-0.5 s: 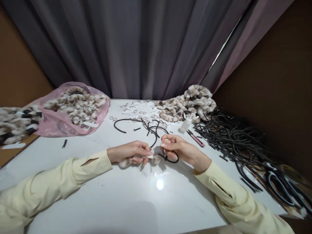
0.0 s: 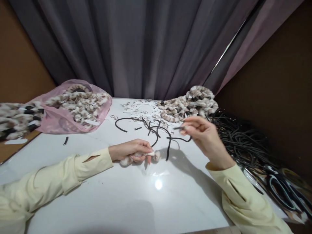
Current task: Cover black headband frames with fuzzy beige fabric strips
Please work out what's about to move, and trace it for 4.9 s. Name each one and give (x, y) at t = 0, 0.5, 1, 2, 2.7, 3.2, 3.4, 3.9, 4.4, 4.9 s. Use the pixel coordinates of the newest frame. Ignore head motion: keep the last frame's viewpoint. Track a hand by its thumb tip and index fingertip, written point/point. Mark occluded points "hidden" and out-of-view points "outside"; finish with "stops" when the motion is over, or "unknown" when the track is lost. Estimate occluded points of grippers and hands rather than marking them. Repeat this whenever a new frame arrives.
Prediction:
fuzzy beige headband: (137, 158) (137, 156) (143, 151) (143, 147) (151, 151) (135, 146) (134, 147) (133, 152) (138, 149) (143, 145)
thin black strip: (176, 139) hidden hidden hidden hidden (149, 145) hidden hidden hidden hidden
left hand: (154, 151)/(150, 153) (155, 144)/(150, 152) (157, 156)/(151, 154) (152, 158)/(156, 151) (154, 149)/(154, 150) (148, 135)/(145, 140) (146, 134)/(145, 136) (141, 141)/(144, 134) (150, 136)/(145, 138) (143, 143)/(144, 140)
right hand: (185, 128)/(186, 121) (155, 152)/(152, 154) (156, 151)/(152, 153) (160, 149)/(152, 151) (166, 147)/(151, 145) (164, 152)/(150, 143) (161, 154)/(147, 140) (150, 151)/(147, 138) (151, 144)/(148, 145) (146, 155)/(144, 155)

